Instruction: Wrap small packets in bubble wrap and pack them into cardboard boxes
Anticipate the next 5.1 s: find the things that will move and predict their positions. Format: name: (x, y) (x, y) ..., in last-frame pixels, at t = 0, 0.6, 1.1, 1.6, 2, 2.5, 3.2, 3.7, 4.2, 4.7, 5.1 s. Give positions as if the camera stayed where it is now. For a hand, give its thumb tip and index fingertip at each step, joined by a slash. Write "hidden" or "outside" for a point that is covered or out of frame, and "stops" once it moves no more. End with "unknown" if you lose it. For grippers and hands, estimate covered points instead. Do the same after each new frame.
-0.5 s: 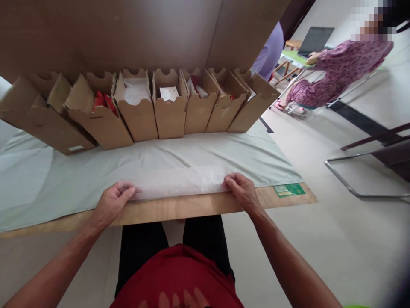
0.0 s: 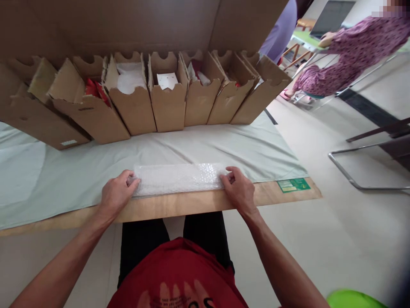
clear bubble wrap sheet: (179, 179) (178, 178) (178, 179) (179, 180) (181, 176) (178, 193) (163, 180) (165, 171) (165, 170) (163, 171) (165, 166)
left hand: (136, 180)/(133, 178) (192, 197)/(192, 178) (158, 193)/(157, 175) (138, 193)/(144, 187) (135, 185)/(143, 186) (146, 149)/(154, 145) (156, 205)/(164, 204) (152, 184)/(150, 171) (155, 189)/(162, 185) (153, 194)/(159, 188) (156, 175)/(156, 170)
right hand: (223, 175)/(225, 170) (214, 176)/(216, 163) (207, 184)/(208, 169) (225, 191)/(217, 182) (232, 182)/(223, 182) (198, 243)/(186, 245) (178, 224)/(176, 194) (172, 182)/(174, 168) (175, 197)/(170, 179) (169, 192)/(167, 187) (173, 175)/(173, 164)

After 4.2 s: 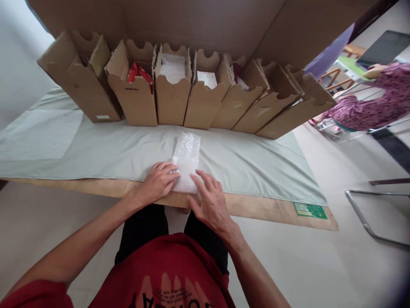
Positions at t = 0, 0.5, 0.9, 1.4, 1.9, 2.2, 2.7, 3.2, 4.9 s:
clear bubble wrap sheet: (186, 164) (185, 164) (186, 161) (184, 156) (186, 175) (175, 184) (170, 198) (167, 160) hidden
left hand: (173, 179)/(180, 178) (172, 183)/(177, 179) (177, 167)/(176, 162) (177, 163)/(178, 157) (172, 178)/(169, 169) (174, 177)/(170, 168) (160, 180)/(163, 163) (78, 86)/(87, 83) (81, 128)/(77, 113)
right hand: (192, 191)/(191, 173) (188, 186)/(186, 180) (193, 170)/(193, 160) (187, 172)/(182, 166) (191, 170)/(188, 175) (188, 179)/(188, 181) (172, 189)/(174, 188) (170, 152)/(171, 151) (116, 103)/(118, 109)

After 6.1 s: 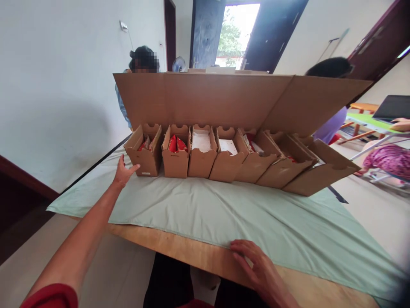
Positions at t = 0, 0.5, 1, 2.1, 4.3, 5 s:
cardboard box with white label and mixed packets: (145, 151) (145, 151) (141, 156) (196, 193) (144, 161) (147, 152)
left hand: (139, 165)/(123, 155) (130, 148)/(132, 144) (125, 157)/(130, 165) (179, 207)/(172, 191) (136, 176)/(132, 165) (145, 167)/(140, 159)
right hand: (236, 252)/(230, 251) (166, 176)/(161, 161) (152, 160)/(151, 152) (221, 212)/(220, 197) (156, 197)/(159, 178) (166, 184)/(168, 171)

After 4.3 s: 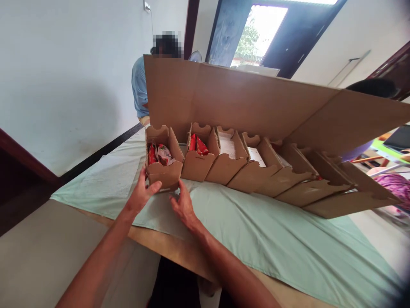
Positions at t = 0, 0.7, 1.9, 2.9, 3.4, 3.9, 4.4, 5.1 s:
cardboard box with white label and mixed packets: (163, 160) (166, 150) (163, 151) stops
cardboard box with red and yellow packets: (318, 178) (318, 178) (318, 178) (318, 178) (318, 178) (318, 178) (317, 185) (307, 181)
cardboard box with white printed packets: (356, 188) (356, 188) (356, 188) (356, 188) (356, 188) (356, 188) (356, 188) (346, 192)
left hand: (156, 177)/(150, 163) (161, 166)/(156, 156) (207, 166)/(207, 152) (225, 166)/(221, 167) (274, 181)/(275, 172) (281, 177)/(273, 177) (317, 191)/(321, 181) (317, 193)/(324, 184)
right hand: (170, 201)/(175, 181) (182, 187)/(184, 174) (222, 186)/(219, 179) (250, 190)/(253, 176) (295, 207)/(288, 200) (275, 201)/(279, 189) (357, 225)/(362, 215) (336, 212)/(339, 202)

